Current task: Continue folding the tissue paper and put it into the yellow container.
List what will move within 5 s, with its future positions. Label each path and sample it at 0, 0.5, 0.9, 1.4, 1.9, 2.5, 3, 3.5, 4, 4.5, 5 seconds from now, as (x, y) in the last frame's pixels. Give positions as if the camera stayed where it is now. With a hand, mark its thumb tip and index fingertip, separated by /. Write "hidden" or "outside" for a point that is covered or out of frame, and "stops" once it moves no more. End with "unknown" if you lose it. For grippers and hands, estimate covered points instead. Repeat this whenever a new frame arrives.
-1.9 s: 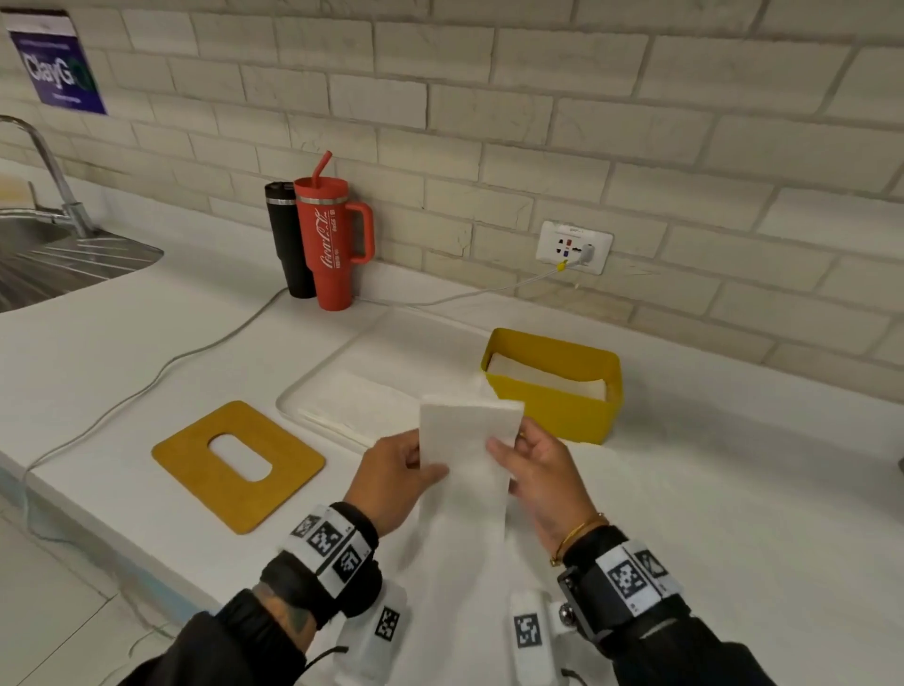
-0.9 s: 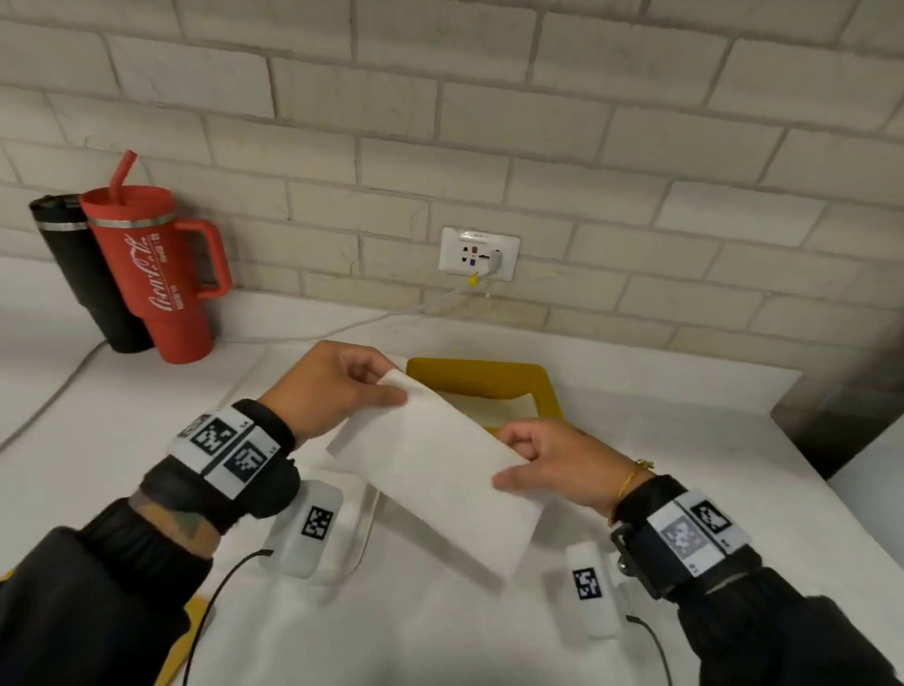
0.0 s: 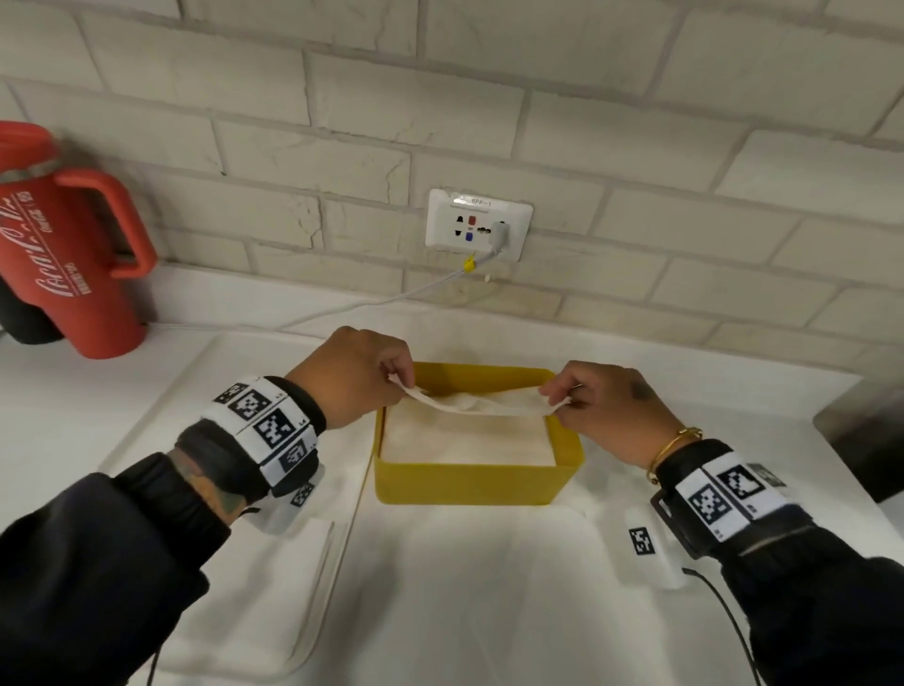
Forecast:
white tissue paper: (475, 405) (469, 434) (467, 433) (469, 433) (465, 432) (471, 426) stops
white tissue paper: hidden hidden hidden hidden hidden hidden (595, 635) outside outside outside outside
left hand: (397, 392)/(411, 391) (393, 417)/(405, 429) (436, 443)/(438, 448) (448, 471)/(449, 484) (447, 469)/(445, 481) outside/(550, 684) outside outside outside outside outside
right hand: (563, 414)/(554, 408) (552, 437)/(546, 456) (480, 439)/(497, 474) (480, 446)/(522, 483) (476, 445)/(520, 478) outside/(670, 665) (624, 685)/(613, 672) outside outside outside outside

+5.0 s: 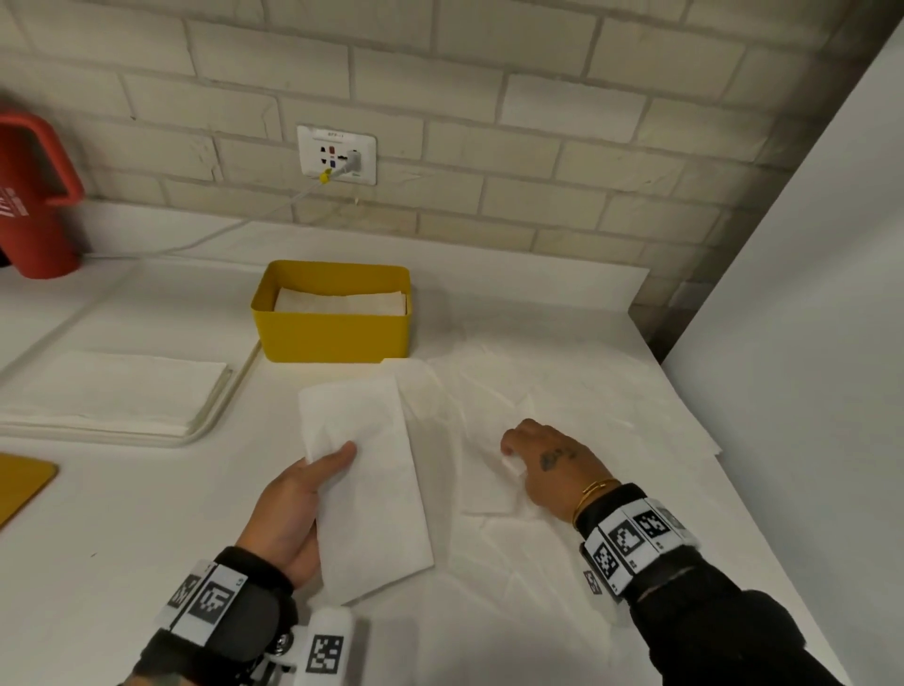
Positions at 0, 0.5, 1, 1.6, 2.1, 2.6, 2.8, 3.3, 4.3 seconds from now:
white tissue paper: (366, 485) (365, 486) (373, 489) (363, 477) (376, 482) (373, 411) (395, 412) (405, 428) (348, 447)
white tissue paper: (497, 460) (482, 411) (490, 441) (516, 441) (531, 500) (515, 423) (500, 412) (474, 471) (397, 439)
left hand: (355, 449)/(370, 440) (353, 451)/(364, 444) (358, 450)/(370, 445) (347, 440)/(357, 438) (367, 447)/(374, 444) (370, 387)/(381, 384) (394, 389)/(409, 389) (415, 456)/(416, 431) (330, 394)/(367, 391)
right hand: (539, 465)/(505, 448) (507, 396)/(499, 393) (513, 396)/(512, 381) (565, 401)/(579, 382) (568, 479)/(558, 432) (569, 371)/(551, 333) (543, 341)/(528, 307) (537, 425)/(537, 408) (409, 402)/(410, 394)

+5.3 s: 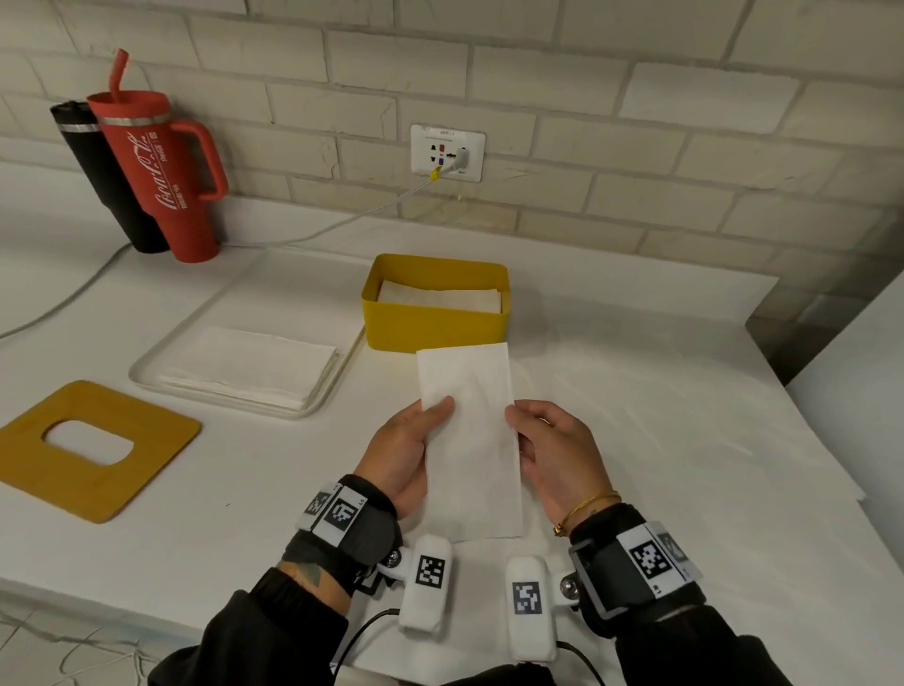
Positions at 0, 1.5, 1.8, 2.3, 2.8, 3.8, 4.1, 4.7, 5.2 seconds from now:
white tissue paper: (470, 441) (447, 423) (458, 428) (462, 441) (468, 477) (476, 435) (471, 420) (457, 419) (459, 429)
white tissue paper: hidden (587, 360) (530, 428) (485, 449) (493, 382) hidden hidden hidden hidden
left hand: (451, 404)/(470, 399) (437, 391)/(446, 382) (465, 379)/(485, 381) (459, 407)/(470, 392) (442, 384)/(461, 370) (453, 400)/(475, 394) (459, 388)/(474, 380) (449, 383)/(457, 369) (450, 391)/(457, 381)
right hand: (507, 409)/(509, 403) (621, 339)/(611, 336) (558, 342)/(555, 332) (516, 401)/(526, 385) (535, 365)/(522, 332) (499, 406)/(496, 405) (487, 435)/(482, 418) (562, 448)/(552, 429) (621, 443)/(616, 449)

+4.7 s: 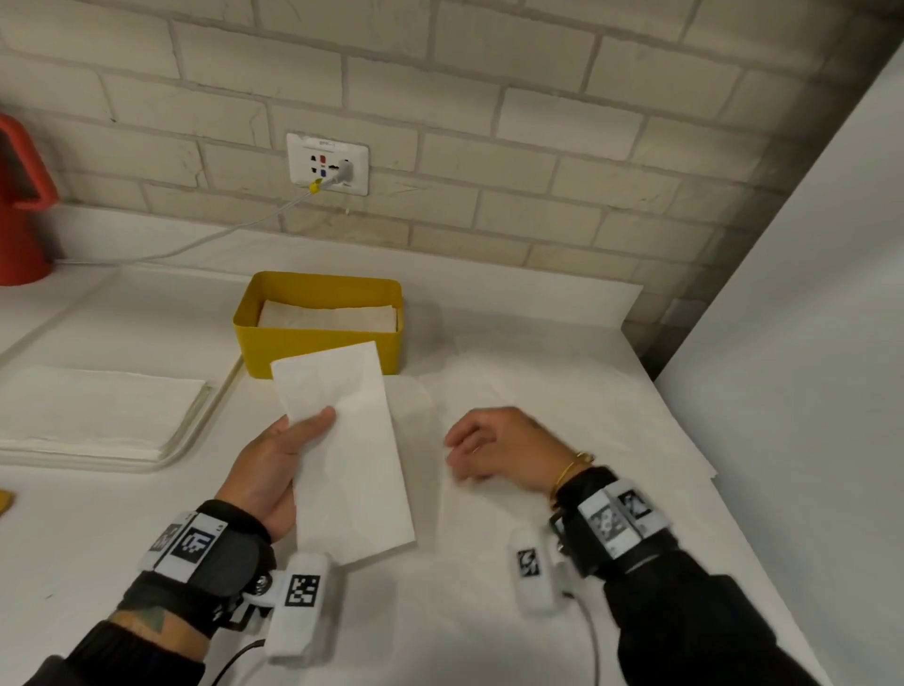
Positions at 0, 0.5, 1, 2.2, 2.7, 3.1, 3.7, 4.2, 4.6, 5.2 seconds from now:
white tissue paper: (345, 453) (348, 463) (344, 467) (338, 463) (322, 468) (339, 492) (357, 470) (351, 472) (351, 468) (333, 449)
white tissue paper: hidden (482, 469) (482, 469) (482, 469) (432, 388) (346, 388) hidden hidden hidden hidden
left hand: (332, 414)/(344, 397) (335, 423)/(345, 409) (329, 428)/(339, 416) (321, 422)/(332, 410) (305, 428)/(319, 417) (336, 430)/(355, 412) (281, 403)/(350, 407) (319, 422)/(348, 424) (337, 429)/(354, 418) (303, 392)/(333, 401)
right hand: (456, 469)/(446, 450) (515, 454)/(513, 459) (520, 490)/(524, 492) (476, 429)/(476, 404) (468, 383)/(452, 386) (395, 368)/(383, 348) (392, 436)/(380, 432) (377, 447)/(374, 444) (361, 447)/(375, 432) (345, 444)/(339, 424)

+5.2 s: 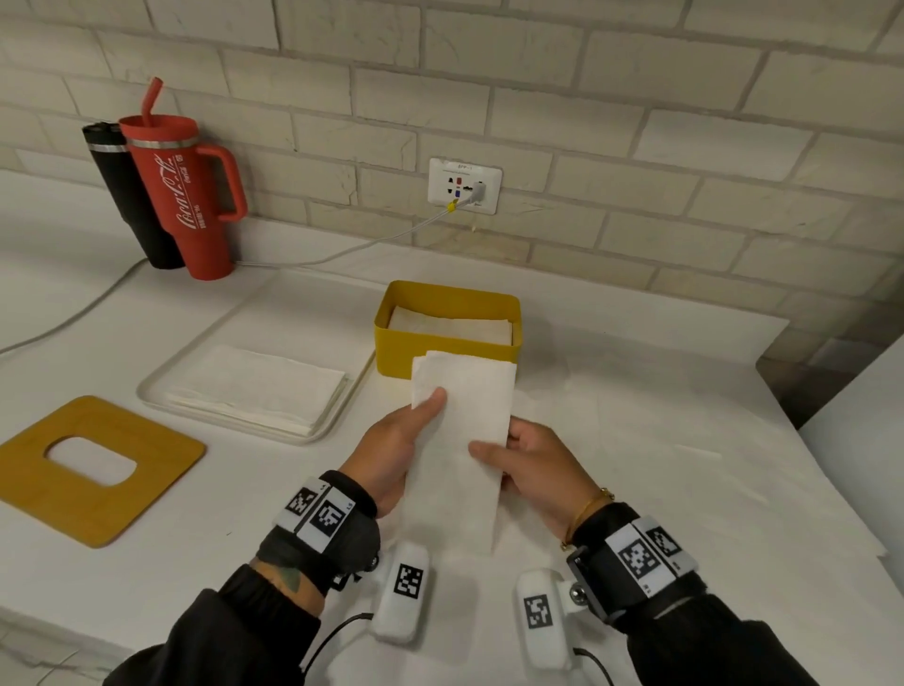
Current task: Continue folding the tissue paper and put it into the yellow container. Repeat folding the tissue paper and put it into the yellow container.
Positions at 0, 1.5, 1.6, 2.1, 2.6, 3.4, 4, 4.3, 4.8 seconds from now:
white tissue paper: (459, 450) (440, 377) (444, 335) (447, 294) (448, 320) (446, 334) (448, 332) (441, 327) (436, 336)
left hand: (440, 393)/(460, 404) (413, 317)/(416, 310) (405, 293)/(406, 287) (399, 276)/(404, 278) (397, 304)/(409, 303) (401, 344)/(393, 331) (416, 334)/(409, 323) (387, 301)/(382, 308) (383, 301)/(382, 315)
right hand: (471, 446)/(465, 427) (463, 387)/(455, 373) (490, 354)/(486, 344) (502, 296)/(502, 292) (487, 323)/(487, 310) (483, 342)/(486, 341) (472, 330)/(492, 344) (463, 328)/(507, 353) (487, 331)/(504, 349)

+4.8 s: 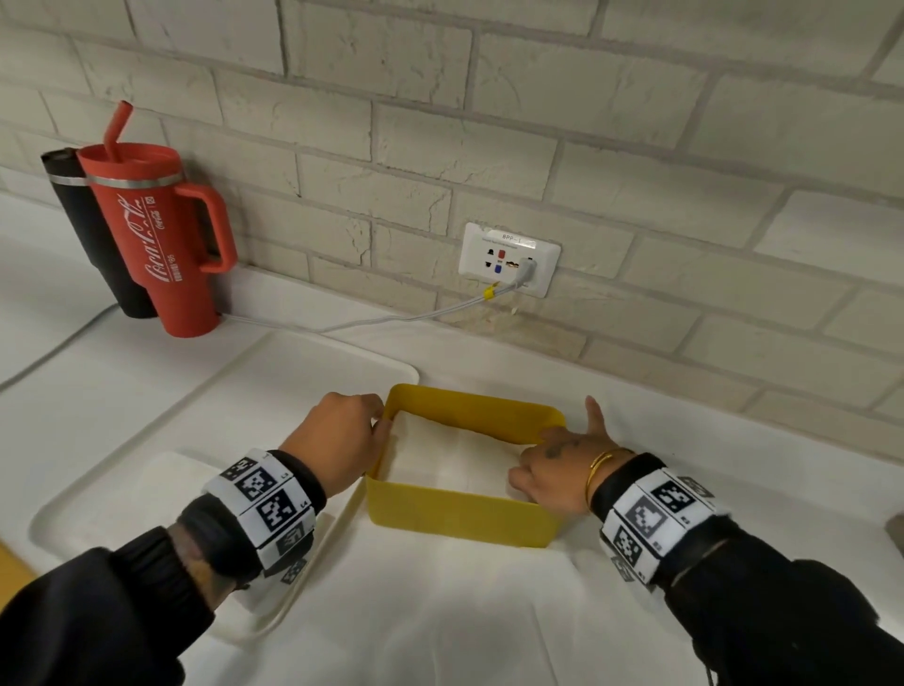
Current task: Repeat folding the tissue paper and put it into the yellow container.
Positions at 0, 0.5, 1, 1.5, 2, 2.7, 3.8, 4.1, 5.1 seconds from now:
white tissue paper: (452, 460) (427, 460) (438, 463) (477, 474) stops
left hand: (385, 412)/(383, 426) (390, 416)/(386, 423) (388, 417)/(385, 421) (373, 502)/(383, 502) outside outside outside outside outside
right hand: (524, 469)/(543, 488) (450, 457)/(462, 482) (460, 472)/(481, 490) (632, 548)/(621, 547) outside outside/(756, 683) outside outside outside

